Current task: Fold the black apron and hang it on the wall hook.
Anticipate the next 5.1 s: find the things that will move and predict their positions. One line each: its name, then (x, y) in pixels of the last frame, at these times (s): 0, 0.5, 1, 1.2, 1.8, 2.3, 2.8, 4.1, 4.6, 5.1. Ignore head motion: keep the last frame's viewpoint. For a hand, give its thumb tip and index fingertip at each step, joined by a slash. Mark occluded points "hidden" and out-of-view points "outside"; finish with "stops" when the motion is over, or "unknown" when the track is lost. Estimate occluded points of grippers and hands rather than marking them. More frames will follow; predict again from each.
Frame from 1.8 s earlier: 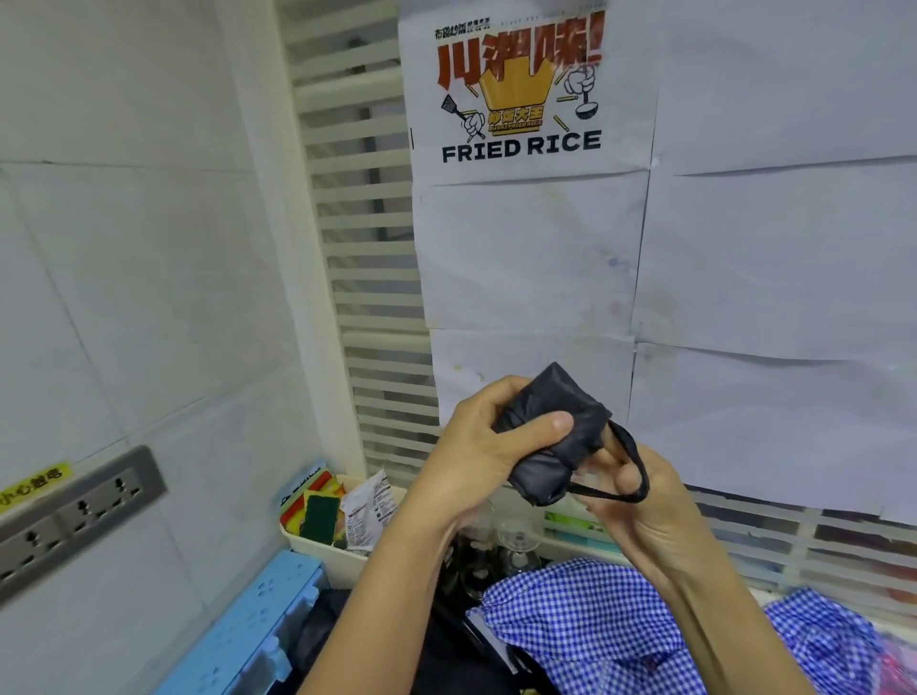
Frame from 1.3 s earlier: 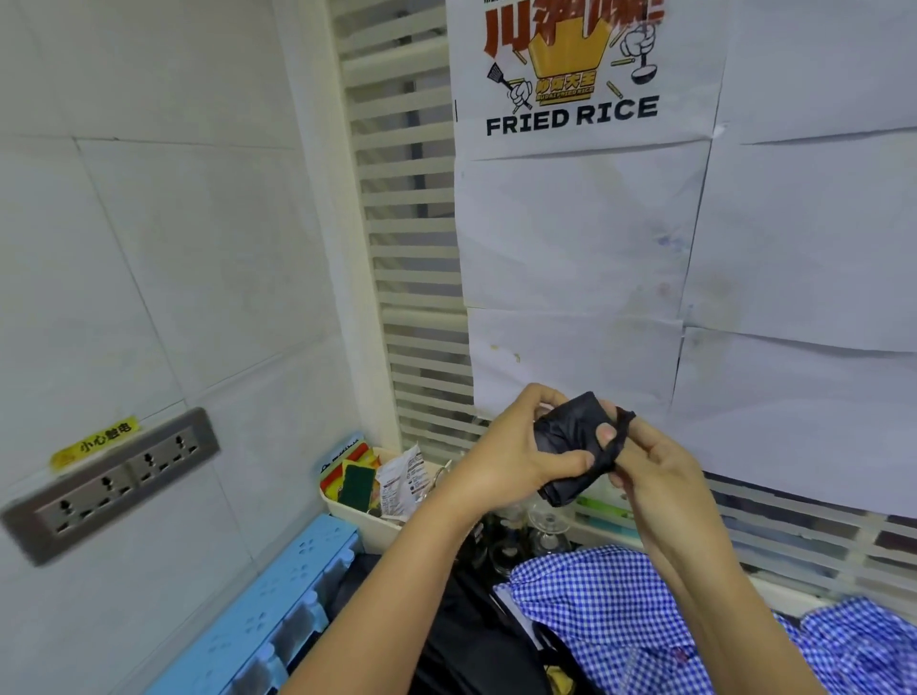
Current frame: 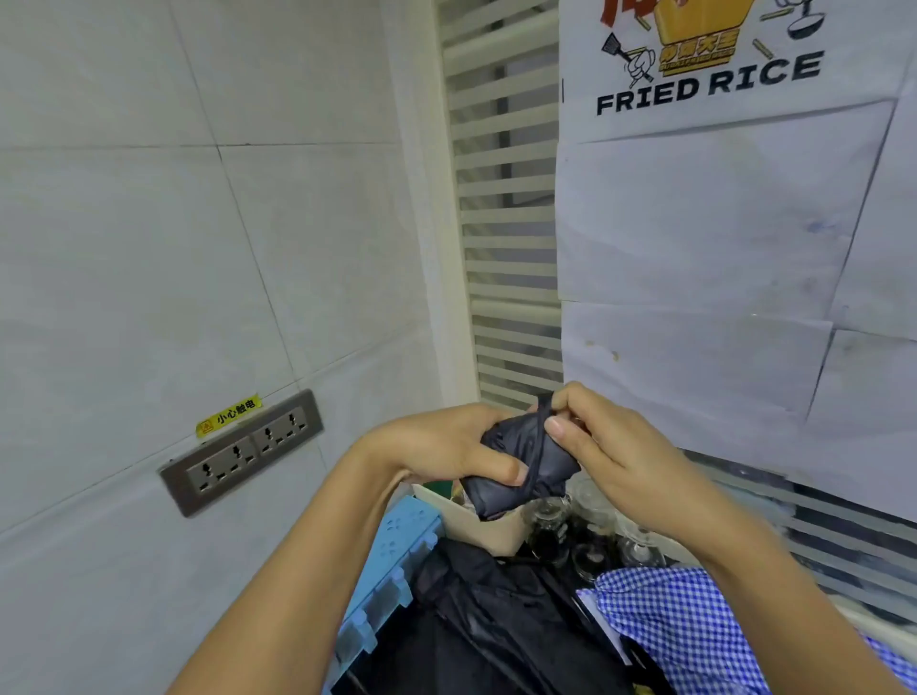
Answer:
rolled black apron bundle: (521, 461) (381, 400) (139, 273) (41, 219) outside outside outside outside outside hidden
left hand: (535, 478)/(547, 463) (395, 414)/(406, 376) (183, 279)/(180, 231) (96, 228)/(94, 203) outside outside outside outside outside (343, 497)/(321, 503)
right hand: (546, 416)/(550, 435) (408, 374)/(388, 363) (155, 233)/(130, 208) (55, 214)/(51, 222) outside outside outside outside outside (456, 476)/(454, 470)

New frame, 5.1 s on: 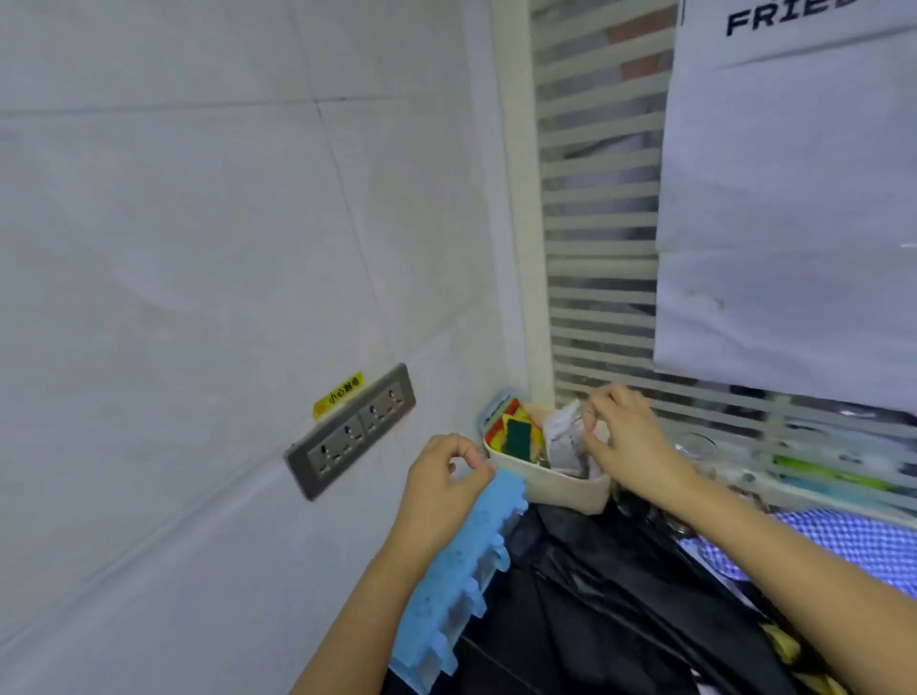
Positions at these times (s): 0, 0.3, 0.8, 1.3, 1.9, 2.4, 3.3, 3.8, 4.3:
black apron: (645, 595) (645, 595) (811, 624) hidden hidden hidden hidden hidden hidden
left hand: (491, 469)/(478, 475) (607, 578)/(594, 571) (710, 649)/(700, 593) outside outside unknown
right hand: (587, 440)/(591, 433) (749, 627)/(784, 584) outside/(792, 677) outside unknown

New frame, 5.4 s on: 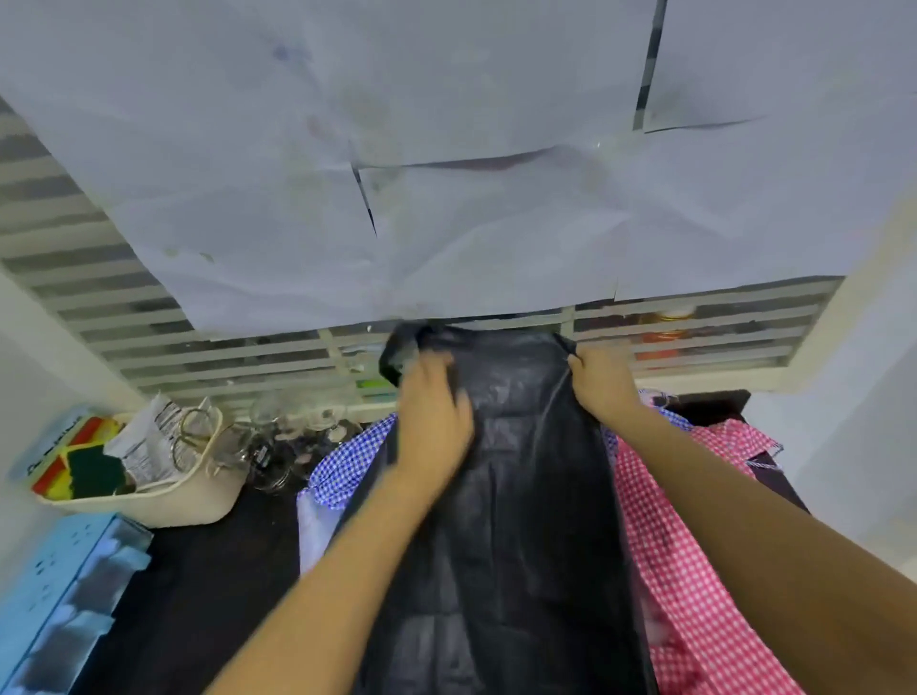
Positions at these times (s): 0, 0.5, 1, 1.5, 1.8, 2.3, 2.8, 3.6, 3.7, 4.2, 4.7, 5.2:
black apron: (502, 530) (480, 584) (475, 598) (485, 594) (495, 590) (491, 590) (479, 586) (497, 605) (503, 603) (499, 595) (478, 588) (484, 612)
left hand: (461, 394)/(450, 366) (476, 531)/(442, 496) (480, 593)/(447, 500) (450, 577)/(422, 485) (441, 532)/(424, 455) (439, 536)/(421, 498) (532, 643)/(465, 565) (502, 677)/(453, 568) (510, 681)/(461, 565) (509, 636)/(461, 565) (492, 611)/(448, 562) (474, 594)/(426, 554)
right hand: (575, 355)/(577, 371) (586, 506)/(549, 490) (603, 548)/(586, 551) (642, 517)/(642, 521) (643, 445)/(662, 463) (669, 528)/(676, 541) (639, 589)/(619, 580) (735, 595)/(778, 651) (739, 561)/(731, 589) outside/(647, 677) (652, 622)/(649, 590) outside

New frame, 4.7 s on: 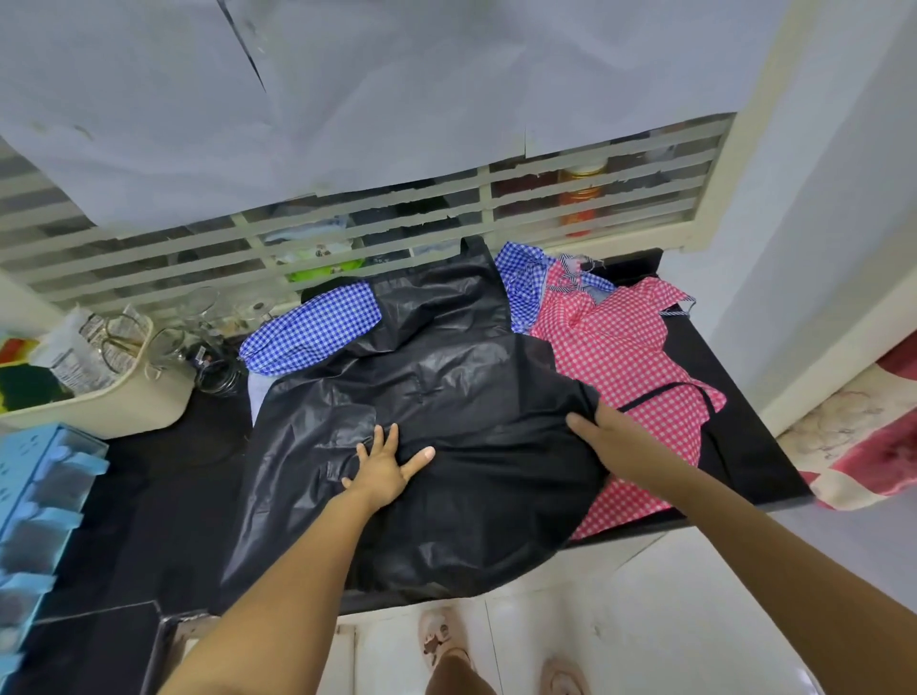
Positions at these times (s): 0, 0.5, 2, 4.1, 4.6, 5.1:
black apron: (415, 430) (421, 446) (411, 493) (391, 668) (348, 614) (417, 430)
left hand: (433, 451)/(394, 424) (417, 443)/(374, 422) (434, 586)/(456, 581) outside outside (147, 391)/(183, 389)
right hand: (555, 420)/(559, 405) (599, 584)/(595, 558) (533, 539)/(523, 544) outside (795, 581)/(815, 623) (555, 281)/(549, 290)

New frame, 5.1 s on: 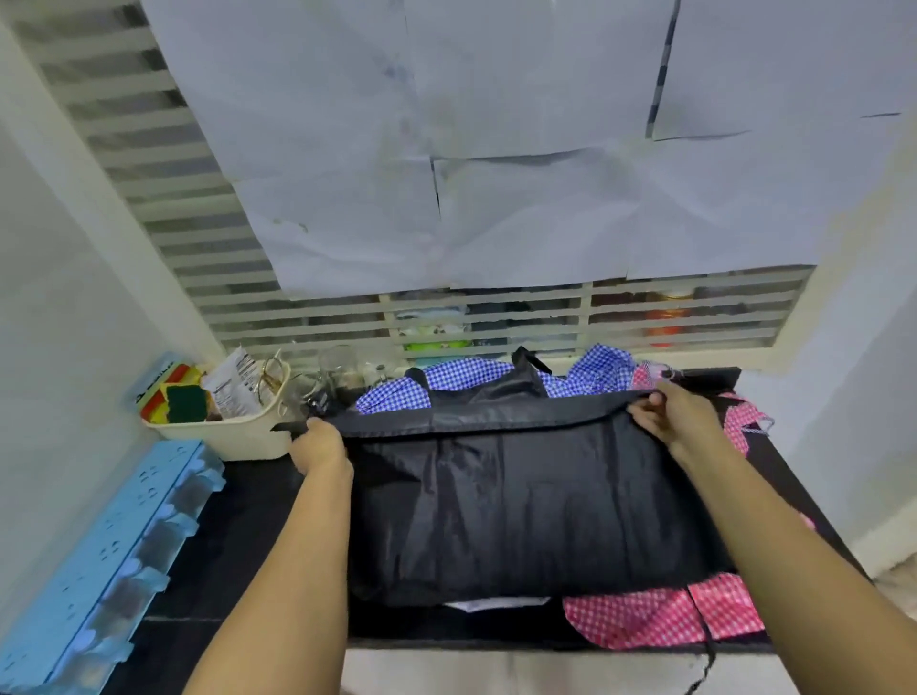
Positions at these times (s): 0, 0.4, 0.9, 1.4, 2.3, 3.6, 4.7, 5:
black apron: (516, 494) (524, 476) (519, 473) (524, 475) (529, 503) (508, 541) (496, 523) (505, 518)
left hand: (308, 422)/(329, 424) (356, 383)/(364, 417) (356, 476)/(340, 461) (357, 555)/(336, 533) (334, 577)/(332, 587) (392, 511)/(389, 479) (391, 464)/(389, 466) (428, 451)/(424, 441)
right hand: (654, 382)/(651, 389) (578, 352)/(565, 366) (542, 469)/(538, 487) (564, 544)/(559, 579) (614, 558)/(610, 556) (555, 493)/(552, 477) (524, 415)/(533, 402) (523, 406)/(523, 400)

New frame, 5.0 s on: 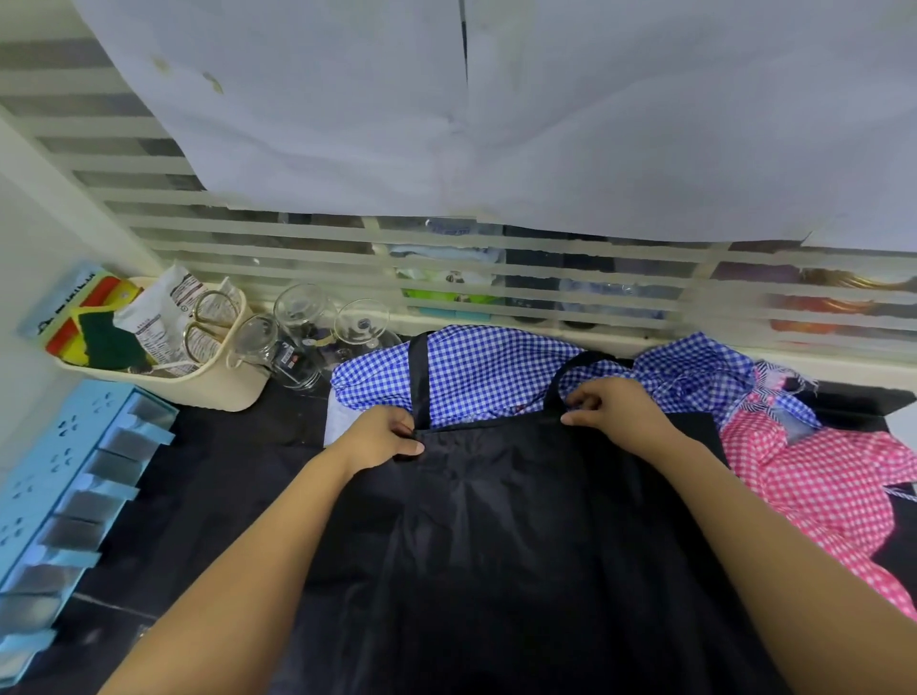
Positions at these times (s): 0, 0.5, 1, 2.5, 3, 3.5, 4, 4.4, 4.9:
black apron: (509, 566) (502, 560) (491, 549) (521, 554) (511, 564) (505, 572) (514, 571) (513, 574) (587, 583)
left hand: (420, 452)/(415, 441) (403, 444)/(400, 432) (403, 437)/(403, 429) (458, 651)/(430, 588) (465, 684)/(442, 611) (475, 692)/(445, 611) outside/(447, 611) outside/(443, 606) outside/(608, 582)
right hand: (562, 419)/(564, 403) (560, 442)/(555, 402) (538, 410)/(548, 401) outside/(728, 681) outside outside outside outside outside

